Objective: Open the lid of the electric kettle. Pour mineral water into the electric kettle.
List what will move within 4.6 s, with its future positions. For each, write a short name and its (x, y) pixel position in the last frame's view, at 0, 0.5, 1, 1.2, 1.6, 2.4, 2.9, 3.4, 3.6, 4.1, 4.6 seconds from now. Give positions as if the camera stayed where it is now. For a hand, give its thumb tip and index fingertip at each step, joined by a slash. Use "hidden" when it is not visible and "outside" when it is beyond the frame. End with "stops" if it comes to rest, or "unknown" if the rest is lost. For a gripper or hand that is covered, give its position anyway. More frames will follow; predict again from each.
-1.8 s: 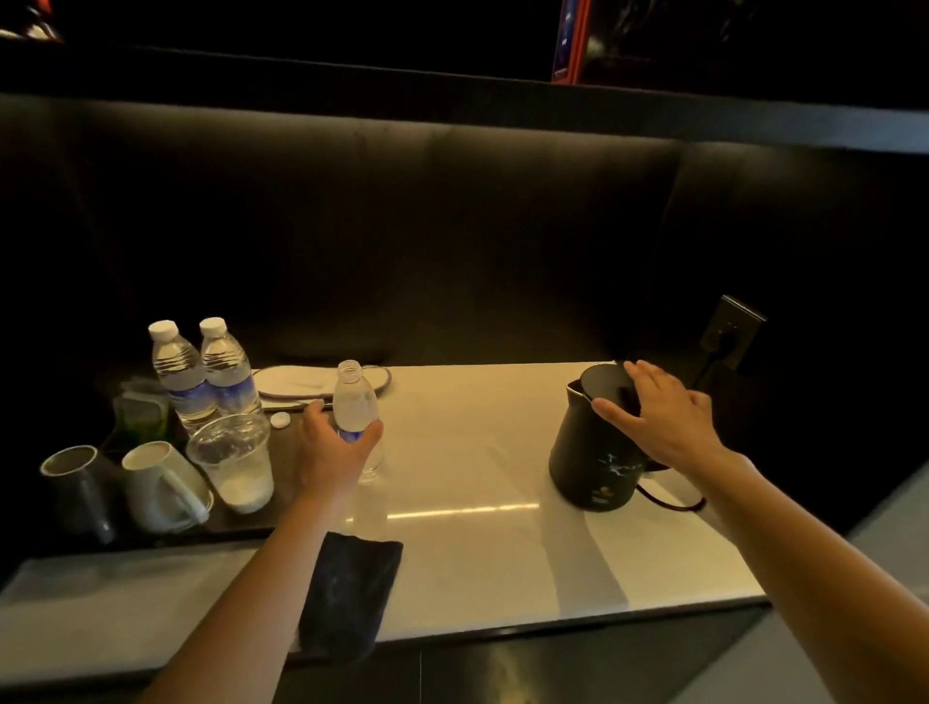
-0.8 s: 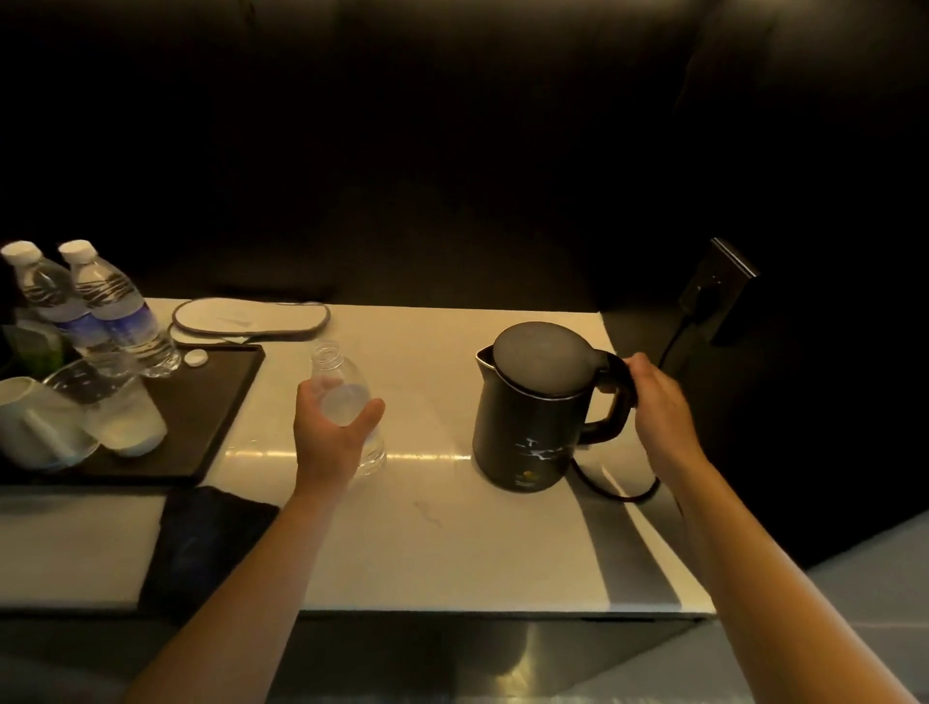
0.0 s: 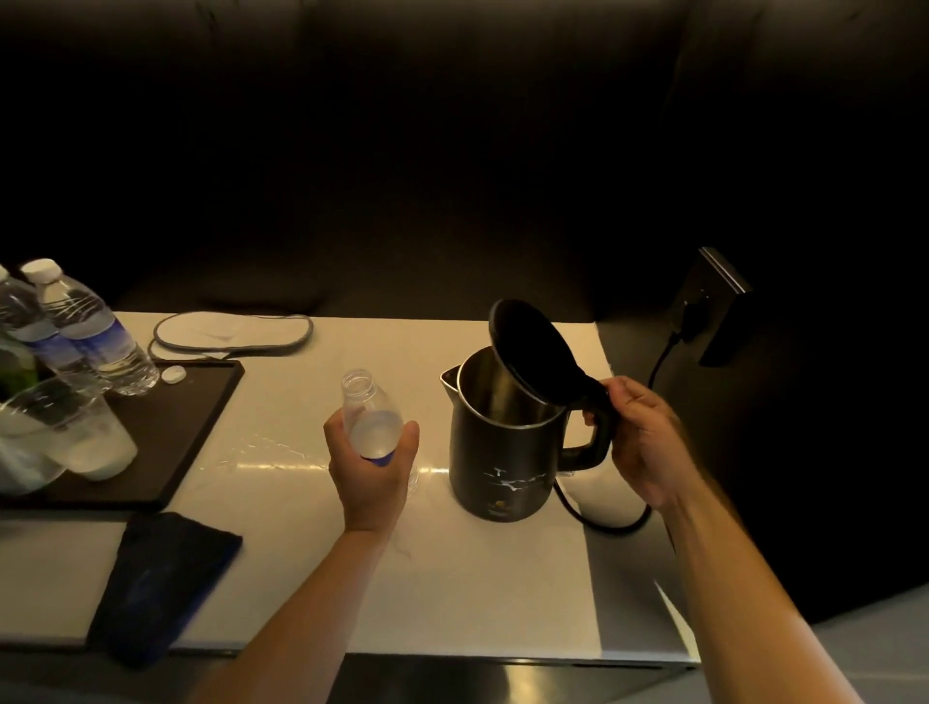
uncapped water bottle with blue label: (376, 433) (368, 399) (371, 380) (373, 372) (381, 354) (397, 333) (400, 329) (407, 326) (407, 329) (388, 358) (336, 373)
left hand: (412, 424)/(356, 403) (402, 391)/(358, 343) (421, 379)/(443, 334) (440, 388)/(454, 333) (431, 388)/(452, 341) (439, 375)/(462, 330) (434, 382)/(449, 343) (440, 379)/(448, 345) (441, 381)/(447, 348) (435, 384)/(452, 345) (370, 378)/(332, 338)
right hand: (608, 389)/(589, 398) (540, 387)/(565, 336) (598, 377)/(583, 349) (593, 377)/(581, 347) (594, 382)/(587, 347) (594, 379)/(588, 346) (590, 377)/(586, 342) (591, 382)/(585, 346) (591, 381)/(586, 344) (592, 378)/(582, 347) (595, 379)/(582, 351)

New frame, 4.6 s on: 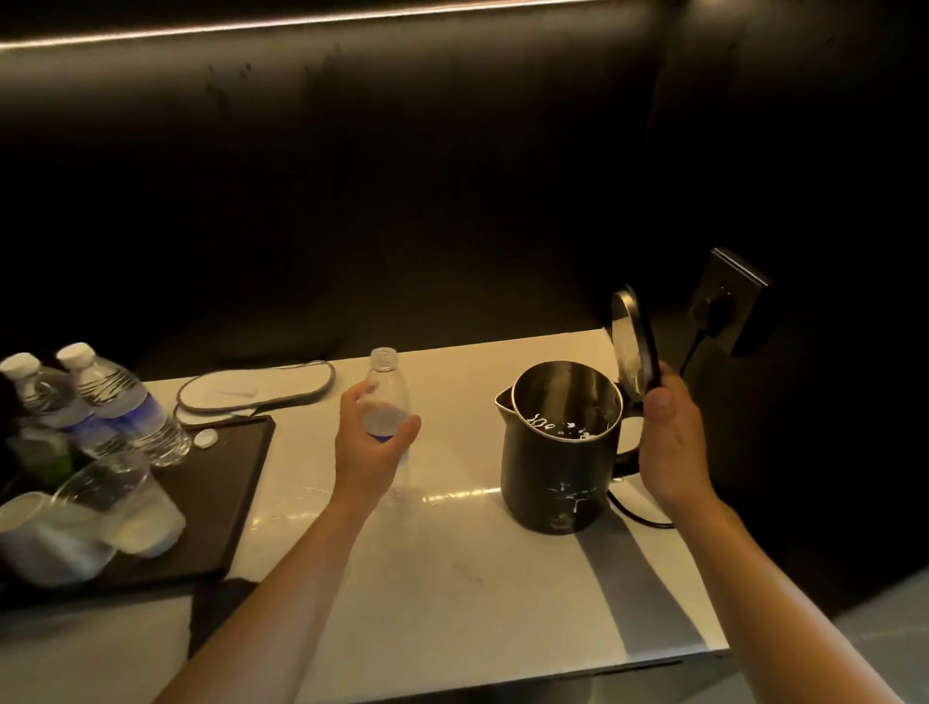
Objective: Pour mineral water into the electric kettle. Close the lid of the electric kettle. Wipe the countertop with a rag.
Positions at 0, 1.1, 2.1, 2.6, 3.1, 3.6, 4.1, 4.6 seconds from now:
uncapped water bottle with blue label: (385, 415) (355, 439) stops
dark rag: (215, 611) (215, 611) (215, 611) (273, 618) (591, 611) (518, 486) (515, 464) (475, 421)
left hand: (418, 414)/(374, 381) (432, 486)/(401, 466) (421, 491)/(412, 463) (290, 605)/(267, 575) (467, 486)/(462, 453) (484, 454)/(498, 440) (484, 440)/(508, 436) (489, 407)/(522, 404)
right hand: (648, 385)/(624, 360) (665, 368)/(632, 335) (556, 422)/(572, 353) (552, 418)/(577, 356) (551, 415)/(590, 357) (566, 407)/(591, 361) (569, 401)/(586, 356) (573, 400)/(584, 357)

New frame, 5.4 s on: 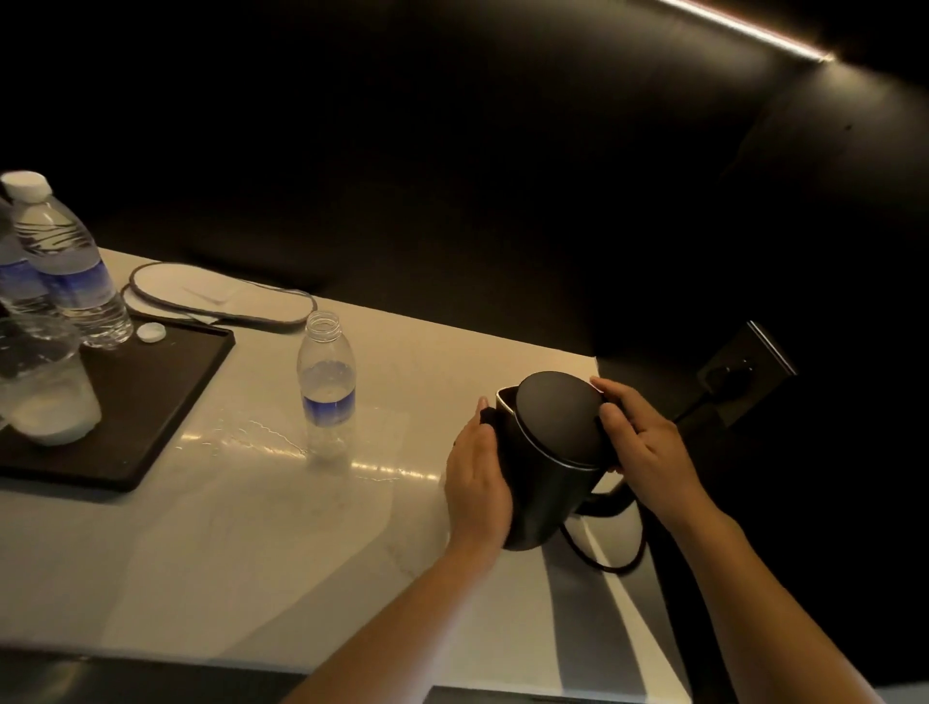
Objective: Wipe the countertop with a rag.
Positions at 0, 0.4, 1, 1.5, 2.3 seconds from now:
dark rag: (492, 431) (486, 434) (488, 459) (489, 481) (419, 590)
left hand: (487, 428)/(501, 408) (478, 420)/(507, 440) (488, 410)/(519, 440) (470, 465)/(467, 435) (471, 595)/(462, 533)
right hand: (604, 402)/(586, 376) (597, 390)/(577, 377) (614, 394)/(588, 379) (613, 435)/(615, 401) (620, 438)/(621, 404)

